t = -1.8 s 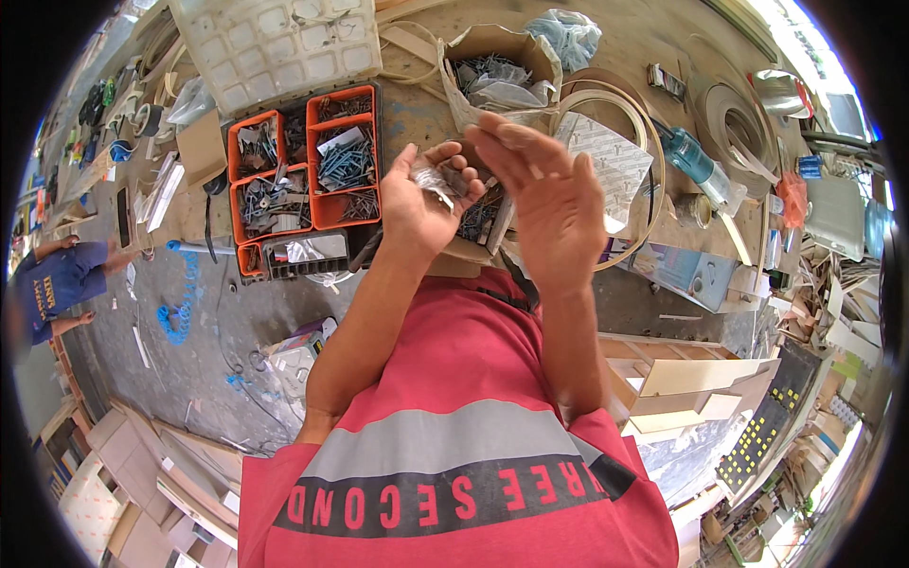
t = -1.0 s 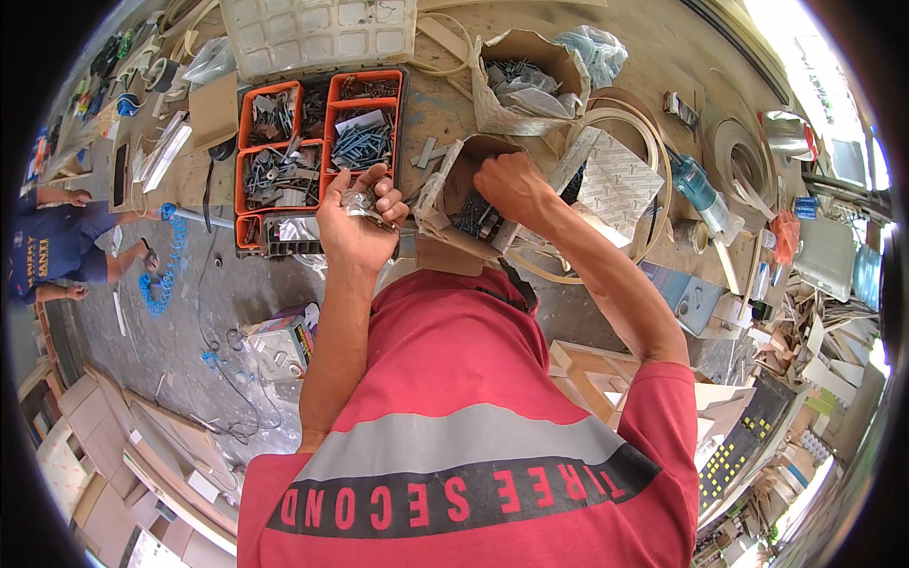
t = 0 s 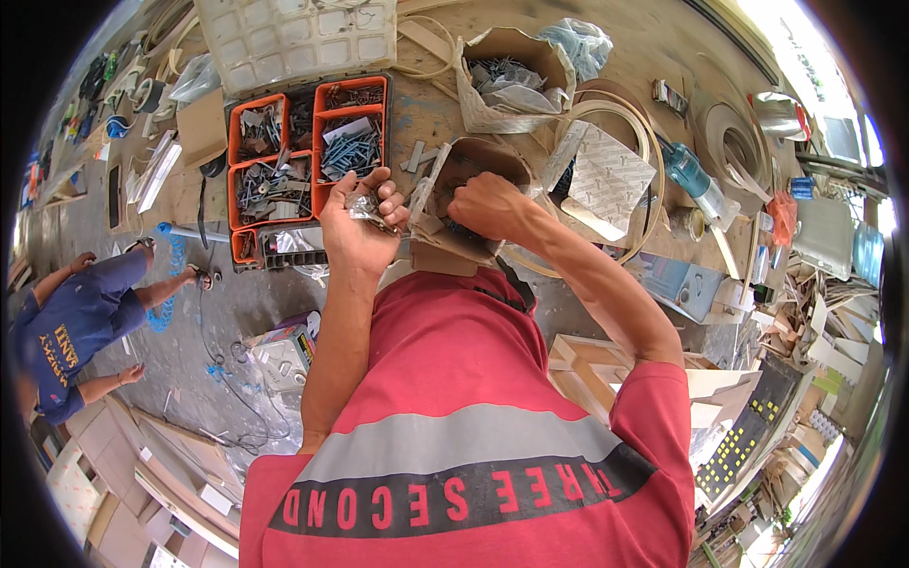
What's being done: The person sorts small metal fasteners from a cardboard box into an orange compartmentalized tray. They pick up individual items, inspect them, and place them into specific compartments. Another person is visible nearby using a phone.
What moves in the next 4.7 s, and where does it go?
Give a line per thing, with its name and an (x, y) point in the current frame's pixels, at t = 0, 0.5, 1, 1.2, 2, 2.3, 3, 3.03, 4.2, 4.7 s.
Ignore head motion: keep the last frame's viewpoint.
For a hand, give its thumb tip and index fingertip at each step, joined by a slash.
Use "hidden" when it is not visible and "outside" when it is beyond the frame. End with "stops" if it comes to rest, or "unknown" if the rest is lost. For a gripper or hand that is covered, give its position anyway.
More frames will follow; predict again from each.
handful of small metal hardware: (366, 207) (387, 199) (401, 186) (365, 190) (351, 206) (349, 212) (354, 212) (353, 212) (342, 222) (343, 222)
brass-colored router bit: hidden hidden hidden hidden (505, 152) (597, 163) stops
left hand: (352, 173)/(384, 172) (368, 166)/(408, 162) (382, 151)/(416, 150) (354, 160)/(380, 162) (336, 180)/(361, 178) (335, 185)/(360, 182) (340, 184)/(365, 183) (339, 184)/(364, 183) (327, 194)/(351, 191) (329, 193)/(353, 192)
right hand: (472, 217)/(476, 217) (479, 163)/(480, 153) (427, 154)/(433, 144) (473, 150)/(478, 149) (505, 157)/(506, 145) (594, 178)/(598, 160) (581, 203)/(588, 182) (558, 209)/(561, 190) (455, 215)/(456, 215) (460, 180)/(461, 174)

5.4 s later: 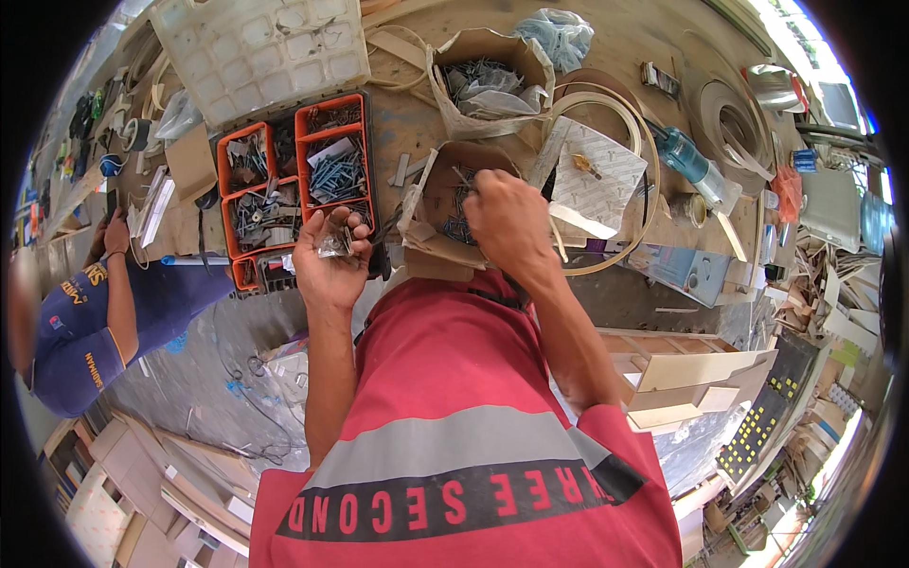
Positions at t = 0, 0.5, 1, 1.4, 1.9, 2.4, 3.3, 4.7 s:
handful of small metal hardware: (335, 241) (390, 250) (388, 244) (368, 245) (361, 245) (339, 256) (334, 255) (363, 247)
left hand: (317, 215)/(341, 211) (365, 215)/(395, 220) (370, 216)/(399, 228) (352, 211)/(377, 220) (341, 212)/(366, 218) (319, 229)/(342, 229) (314, 225)/(337, 225) (351, 217)/(371, 222)
right hand: (477, 195)/(482, 193) (434, 276)/(438, 261) (412, 288)/(405, 257) (595, 177)/(604, 152) (472, 208)/(463, 204) (474, 173)/(466, 164) (484, 174)/(475, 166) (485, 197)/(480, 188)

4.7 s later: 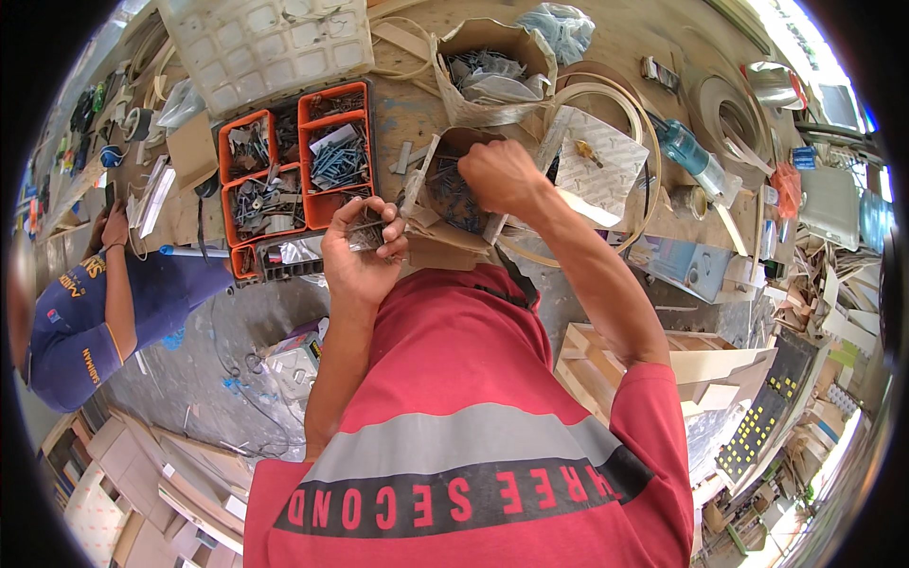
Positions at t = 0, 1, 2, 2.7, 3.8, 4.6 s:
handful of small metal hardware: (365, 231) (349, 231) (346, 242) (372, 240) (347, 247) (344, 244)
thin wooden stick: hidden hidden (464, 160) (351, 228) (330, 237) (327, 234)
left hand: (354, 201)/(374, 205) (335, 202)/(354, 206) (335, 214)/(351, 215) (350, 216)/(377, 223) (329, 218)/(350, 228) (327, 214)/(348, 225)
right hand: (488, 186)/(484, 178) (485, 186)/(484, 185) (472, 179)/(478, 175) (383, 297)/(381, 277) (477, 195)/(475, 192) (481, 182)/(484, 186)

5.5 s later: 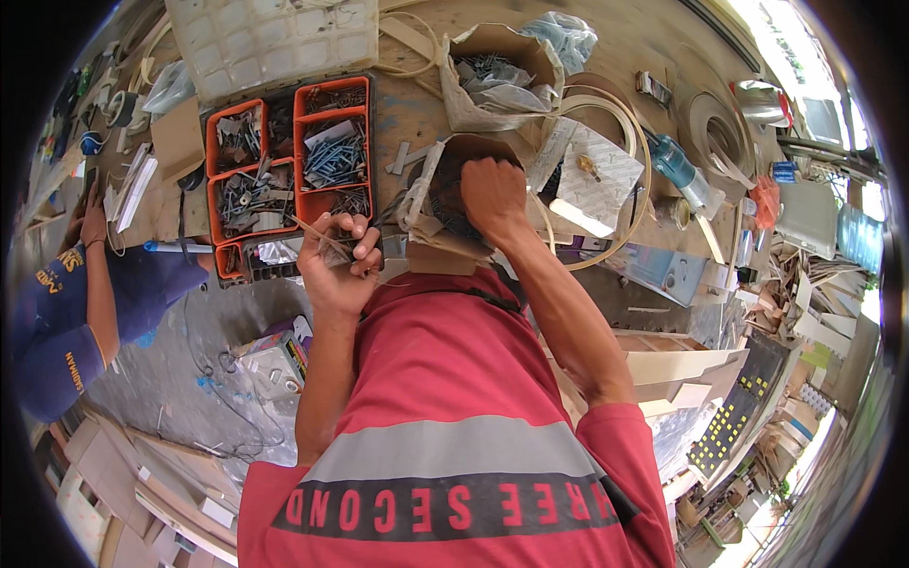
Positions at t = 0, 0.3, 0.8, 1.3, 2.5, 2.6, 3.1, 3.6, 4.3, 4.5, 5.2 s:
handful of small metal hardware: (338, 247) (333, 250) (328, 261) (312, 272) (355, 253) (363, 255) (345, 259) (344, 265) (347, 262) stops
thin wooden stick: (321, 237) (315, 239) (317, 255) (296, 266) (331, 243) (337, 239) (326, 243) (326, 251) (331, 247) stops
left hand: (321, 216)/(343, 228) (315, 218)/(338, 230) (309, 233)/(331, 244) (294, 247)/(316, 252) (328, 226)/(354, 223) (334, 224)/(363, 222) (327, 224)/(353, 240) (325, 233)/(348, 249) (333, 227)/(350, 249) stops
right hand: (470, 184)/(475, 188) (467, 180)/(471, 181) (484, 184)/(487, 179) (410, 143)/(411, 129) (441, 214)/(442, 203) (440, 213)/(440, 203) (463, 215)/(456, 207) (476, 169)/(475, 169) (463, 202)/(464, 199) (444, 213)/(445, 208) (475, 195)/(468, 182)

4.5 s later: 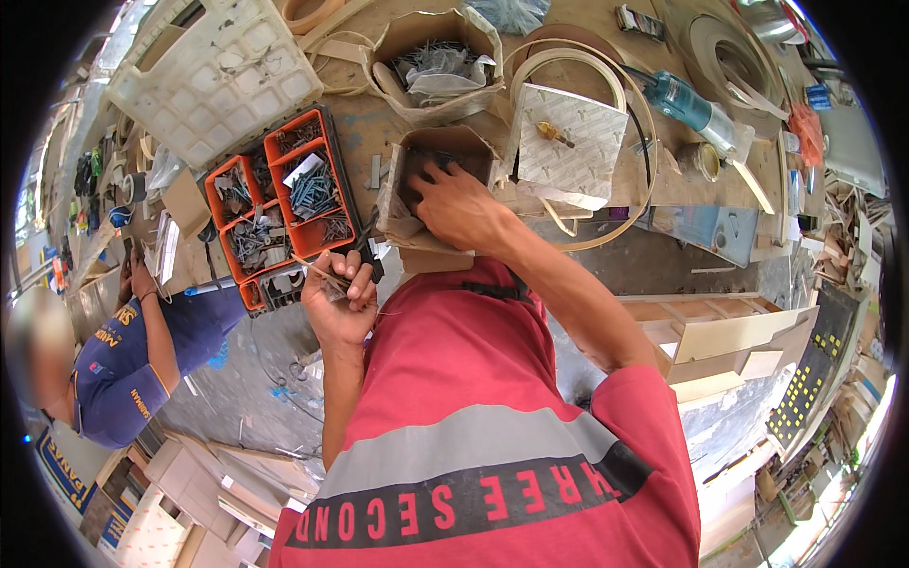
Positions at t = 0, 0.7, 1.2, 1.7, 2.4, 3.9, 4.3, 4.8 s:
handful of small metal hardware: (338, 283) (339, 280) (336, 275) (327, 261) (301, 203) (268, 233) (220, 248) (259, 236)
thin wooden stick: (318, 271) (320, 269) (318, 263) (312, 248) (282, 194) (249, 228) (246, 225) (242, 221)
left hand: (319, 253)/(336, 272) (323, 250)/(338, 269) (318, 245)/(333, 263) (308, 230)/(326, 250) (277, 182)/(294, 174) (244, 220)/(260, 223) (199, 241)/(213, 243) (242, 203)/(256, 222)
right hand: (431, 215)/(433, 208) (458, 190)/(449, 177) (449, 190)/(446, 181) (484, 209)/(496, 206) (474, 237)/(481, 238) (477, 203)/(489, 202) (485, 203)/(495, 203) (463, 200)/(482, 195)

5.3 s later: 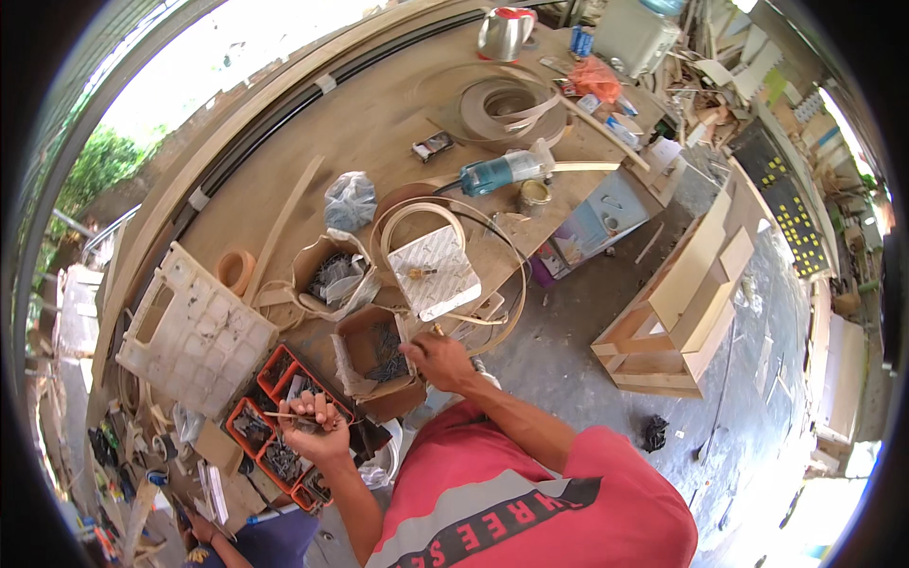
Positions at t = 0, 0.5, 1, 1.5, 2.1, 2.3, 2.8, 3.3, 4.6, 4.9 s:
handful of small metal hardware: (310, 423) (349, 389) (373, 370) (386, 364) (367, 392) (335, 397) (298, 324) (316, 327) hidden hidden
open cardboard box of screws: (375, 354) (375, 354) (375, 354) (375, 354) (375, 354) (375, 354) (375, 354) (376, 354) (271, 316) (245, 330)
thin wooden stick: (287, 416) (325, 386) (345, 368) (360, 369) (348, 406) (320, 406) hidden hidden hidden hidden
left hand: (279, 400)/(300, 413) (315, 373)/(340, 383) (334, 353)/(360, 363) (351, 356)/(373, 350) (336, 399)/(340, 378) (305, 401)/(318, 387) (278, 322)/(295, 313) (300, 381)/(309, 368) (258, 371)/(251, 365) (250, 373)/(244, 358)
right hand: (407, 352)/(421, 337) (464, 306)/(449, 268) (441, 255)/(449, 244) (447, 242)/(449, 224) (476, 279)/(476, 251) (492, 289)/(494, 271) (468, 363)/(465, 353) (403, 349)/(410, 334) (308, 320)/(301, 326) (302, 309)/(268, 324)

